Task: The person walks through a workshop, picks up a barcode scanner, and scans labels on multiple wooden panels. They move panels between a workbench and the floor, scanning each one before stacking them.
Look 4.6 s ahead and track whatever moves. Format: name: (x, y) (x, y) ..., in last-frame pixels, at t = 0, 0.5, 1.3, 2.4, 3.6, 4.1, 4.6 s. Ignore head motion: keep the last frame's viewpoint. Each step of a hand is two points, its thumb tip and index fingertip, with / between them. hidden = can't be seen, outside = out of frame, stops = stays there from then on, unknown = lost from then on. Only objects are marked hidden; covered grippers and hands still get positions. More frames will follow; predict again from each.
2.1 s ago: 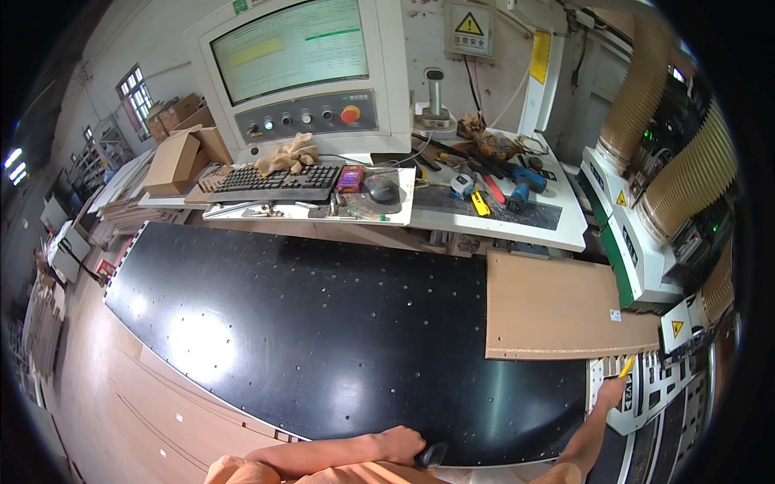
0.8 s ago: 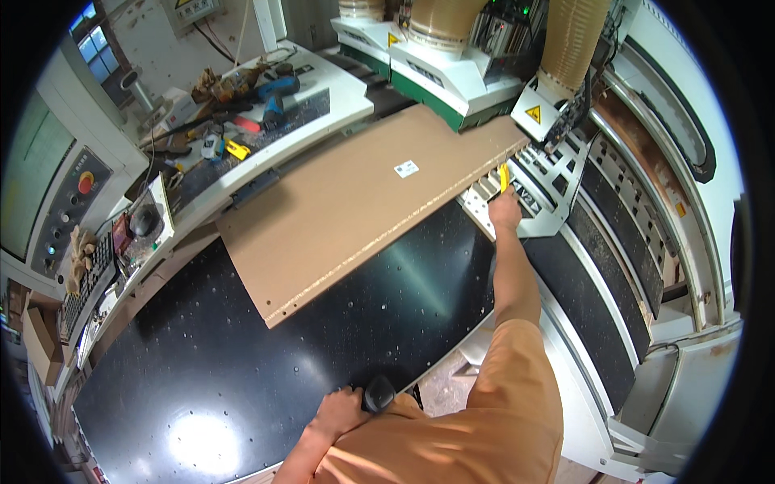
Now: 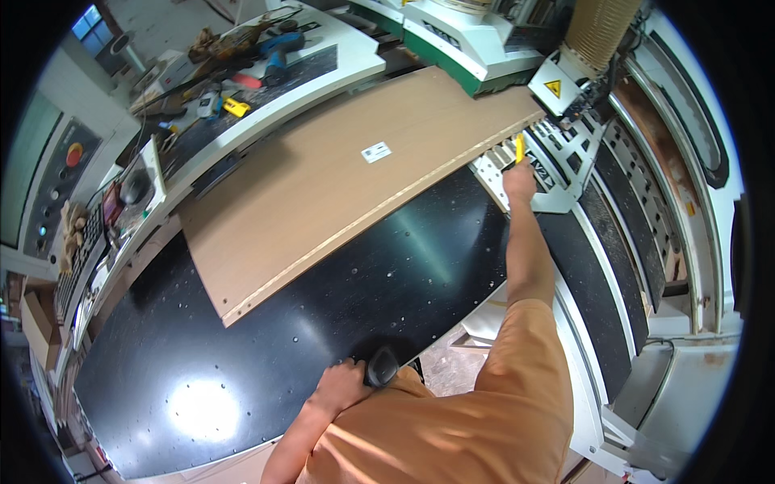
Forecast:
black barcode scanner: (380, 368) (378, 371) (243, 397) (216, 411) (226, 375) (277, 480) outside
yellow air blow gun: (519, 150) (521, 150) (381, 427) (482, 347) (413, 382) hidden hidden
grooved wooden panel with drilled holes: (357, 175) (357, 175) (357, 175) (357, 175) (227, 329) (260, 431) outside
left hand: (376, 383)/(360, 370) (373, 385)/(358, 373) (251, 397)/(256, 393) (214, 407)/(225, 405) (231, 371)/(233, 367) (274, 482)/(275, 473) outside
right hand: (514, 169)/(524, 164) (511, 175)/(521, 169) (410, 411)/(411, 417) (490, 343)/(476, 342) (469, 218)/(486, 200) (499, 298)/(516, 279) (493, 290)/(491, 288)

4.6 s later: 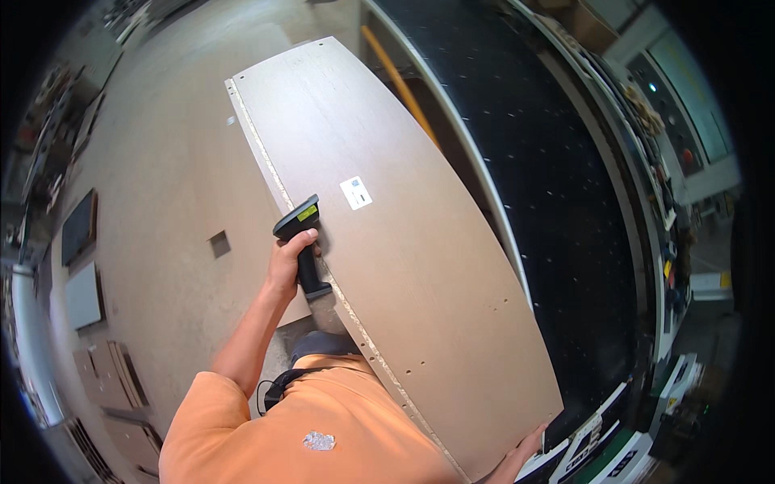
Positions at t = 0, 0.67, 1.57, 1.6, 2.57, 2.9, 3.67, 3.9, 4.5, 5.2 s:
black barcode scanner: (303, 238) (141, 452) outside outside outside outside outside outside outside outside
grooved wooden panel with drilled holes: (406, 248) (136, 385) outside outside outside outside outside outside outside outside
left hand: (312, 234)/(312, 234) (139, 453)/(141, 444) outside outside outside outside outside outside outside outside
right hand: (550, 422)/(535, 422) (388, 280)/(408, 276) (79, 402)/(86, 387) (82, 411)/(90, 397) outside outside outside outside outside outside

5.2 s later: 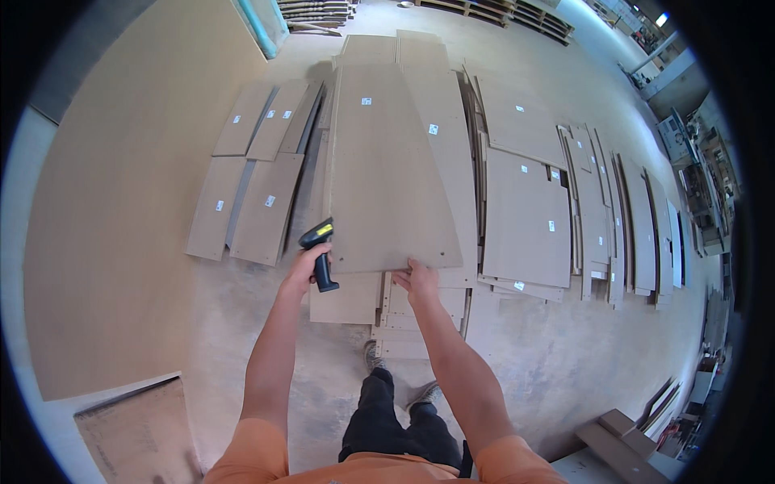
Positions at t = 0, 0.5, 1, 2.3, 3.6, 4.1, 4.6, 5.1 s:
black barcode scanner: (320, 247) (292, 333) (493, 389) (660, 433) (682, 416) (672, 431) (658, 448) (661, 443)
grooved wooden panel with drilled holes: (381, 151) (359, 144) (359, 144) hidden hidden hidden hidden hidden
long plain wooden panel with label: hidden hidden hidden (665, 426) (665, 426) (665, 426) (656, 439) (665, 452)
left hand: (327, 245)/(328, 259) (298, 324)/(306, 334) (505, 390)/(495, 391) (661, 438)/(656, 437) (683, 419)/(680, 419) (672, 433)/(670, 433) (659, 452)/(657, 449) (660, 445)/(659, 444)
right hand: (411, 258)/(409, 259) (355, 317)/(361, 320) (507, 399)/(505, 397) (573, 474)/(571, 473) (659, 427)/(657, 426) (638, 452)/(637, 452) (634, 453)/(631, 454) (639, 477)/(635, 479)

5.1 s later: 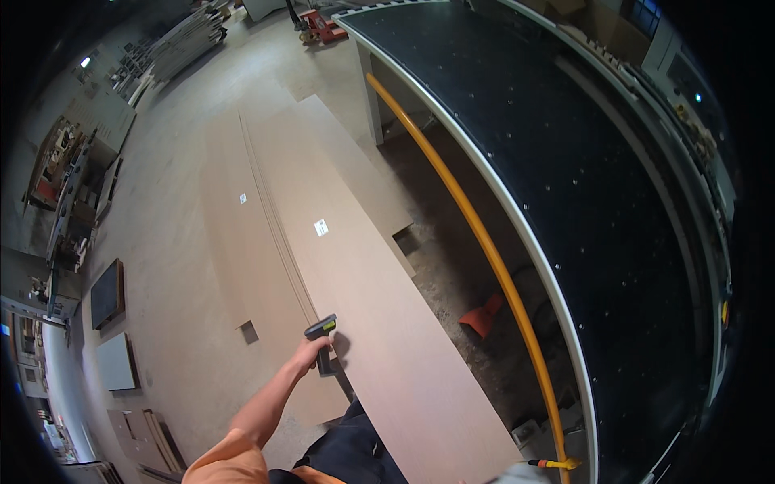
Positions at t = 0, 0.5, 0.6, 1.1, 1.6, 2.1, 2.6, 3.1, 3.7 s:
black barcode scanner: (322, 338) (302, 278) (299, 276) (376, 191) (492, 172) (542, 141) (580, 159) (608, 178) (630, 219)
long plain wooden panel with label: (361, 302) (378, 289) (380, 278) (557, 197) (666, 316) (653, 270) (671, 287) (676, 302) hidden
left hand: (332, 340)/(330, 348) (308, 272)/(312, 285) (302, 268)/(309, 282) (393, 186)/(390, 198) (508, 177)/(497, 185) (553, 139)/(544, 149) (590, 159)/(580, 169) (617, 181)/(607, 190) (639, 222)/(625, 227)
right hand: (450, 466)/(455, 460) (514, 438)/(513, 433) (527, 438)/(524, 433) (596, 460)/(582, 460) outside (662, 379)/(673, 379) (670, 396)/(678, 395) (673, 413)/(679, 410) (670, 426)/(671, 426)

